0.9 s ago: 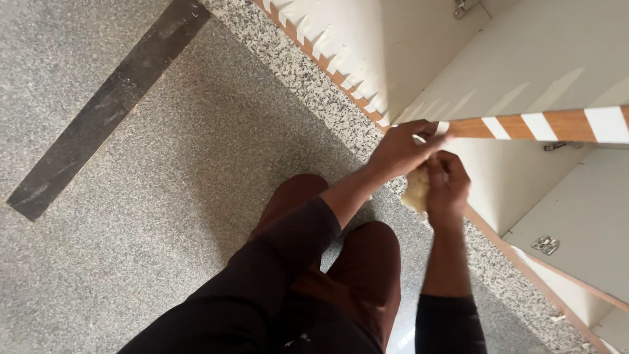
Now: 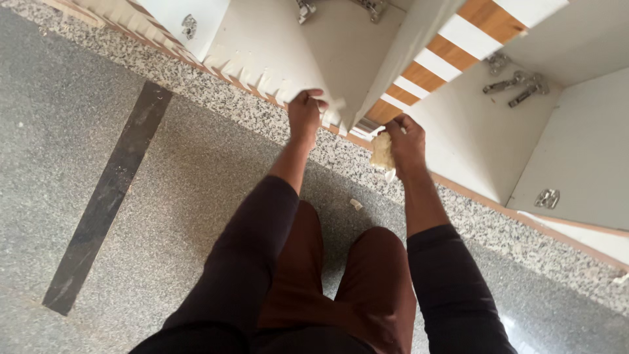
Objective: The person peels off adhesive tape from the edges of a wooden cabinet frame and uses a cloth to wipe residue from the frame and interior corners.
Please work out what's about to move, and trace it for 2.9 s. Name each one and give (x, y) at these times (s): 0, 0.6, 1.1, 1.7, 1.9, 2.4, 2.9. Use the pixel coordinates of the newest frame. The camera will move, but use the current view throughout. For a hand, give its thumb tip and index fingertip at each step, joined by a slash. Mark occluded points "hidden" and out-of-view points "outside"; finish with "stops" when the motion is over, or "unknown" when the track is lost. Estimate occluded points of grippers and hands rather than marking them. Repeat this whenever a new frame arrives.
crumpled wad of masking tape: (382, 151) (382, 139) (368, 175) (375, 148) (377, 149) (382, 153) (370, 165)
strip of masking tape: hidden hidden (359, 118) (327, 72) (317, 100) hidden hidden
strip of masking tape: hidden hidden hidden hidden hidden (366, 134) (335, 125)
left hand: (314, 103)/(323, 92) (346, 128)/(351, 128) (367, 122)/(365, 124) (312, 79)/(317, 82) (308, 110)/(306, 90) (352, 130)/(344, 132) (332, 125)/(334, 134)
right hand: (387, 121)/(385, 125) (386, 110)/(384, 113) (363, 150)/(362, 144) (383, 121)/(382, 118) (382, 122)/(379, 120) (385, 122)/(383, 124) (377, 134)/(378, 129)

